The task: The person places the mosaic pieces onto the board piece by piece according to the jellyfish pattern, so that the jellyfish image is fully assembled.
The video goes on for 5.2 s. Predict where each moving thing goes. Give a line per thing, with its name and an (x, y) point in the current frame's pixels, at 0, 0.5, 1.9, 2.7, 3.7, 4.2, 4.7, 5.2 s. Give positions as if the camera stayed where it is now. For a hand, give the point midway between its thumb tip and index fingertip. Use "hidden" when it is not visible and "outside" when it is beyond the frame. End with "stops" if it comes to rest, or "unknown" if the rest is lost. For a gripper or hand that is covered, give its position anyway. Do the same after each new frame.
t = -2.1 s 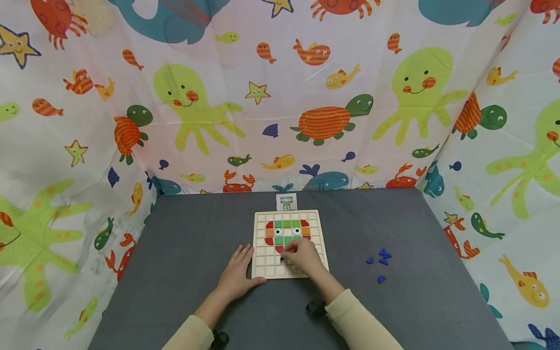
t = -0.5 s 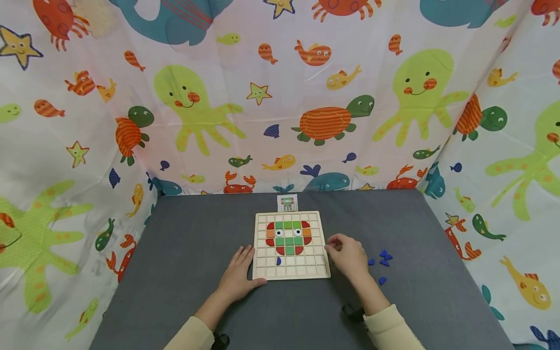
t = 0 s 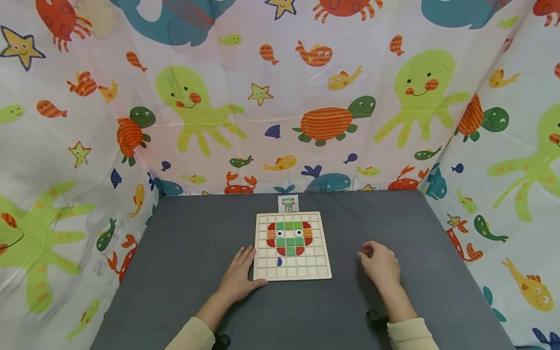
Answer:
blue half-circle mosaic piece: hidden hidden (316, 256) (290, 261) stops
right hand: (361, 250) (370, 258) (318, 250) (292, 256) (312, 244) (349, 254) (382, 279) (380, 282)

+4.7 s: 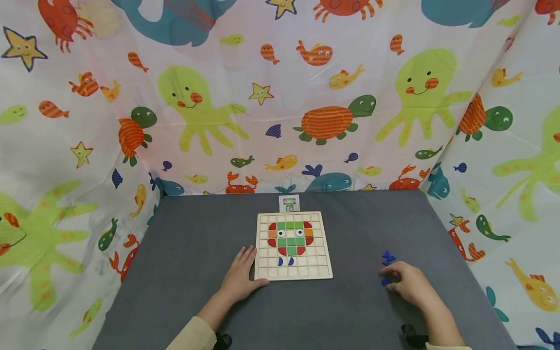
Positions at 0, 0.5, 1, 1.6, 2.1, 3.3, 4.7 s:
blue half-circle mosaic piece: (385, 282) (381, 282) (355, 265) (311, 260) (301, 262) stops
right hand: (383, 279) (382, 282) (354, 265) (315, 257) (305, 257) (381, 247) (380, 251)

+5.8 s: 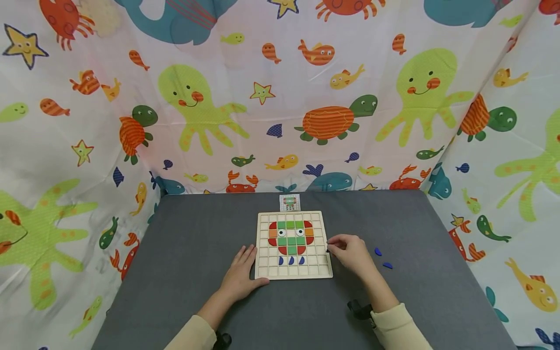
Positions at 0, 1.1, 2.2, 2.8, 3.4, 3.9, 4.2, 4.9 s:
blue half-circle mosaic piece: (328, 251) (281, 273) stops
blue half-circle mosaic piece: (378, 252) (378, 252) (378, 252) (377, 252) (369, 250) (340, 254) (318, 261) (292, 272)
right hand: (329, 244) (283, 267) (320, 251) (378, 250) (372, 252) (342, 248) (320, 254) (292, 265)

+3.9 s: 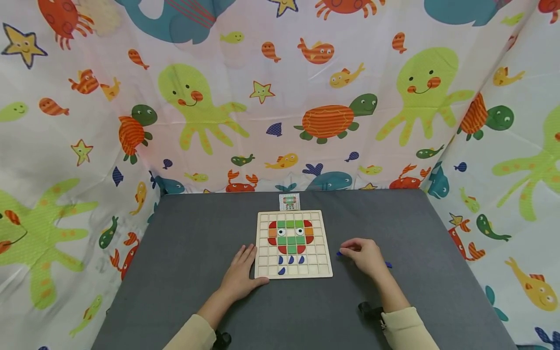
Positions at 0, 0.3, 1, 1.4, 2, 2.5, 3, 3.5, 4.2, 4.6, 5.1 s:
blue half-circle mosaic piece: (339, 254) (318, 260) (292, 272) stops
blue half-circle mosaic piece: (389, 264) (389, 264) (389, 264) (389, 264) (389, 264) (387, 265) (385, 266) (376, 260) (323, 262) (305, 268) (302, 271)
right hand: (342, 247) (319, 253) (292, 265) (293, 262) (332, 243) (376, 254) (387, 266) (373, 260) (325, 258) (307, 262) (303, 266)

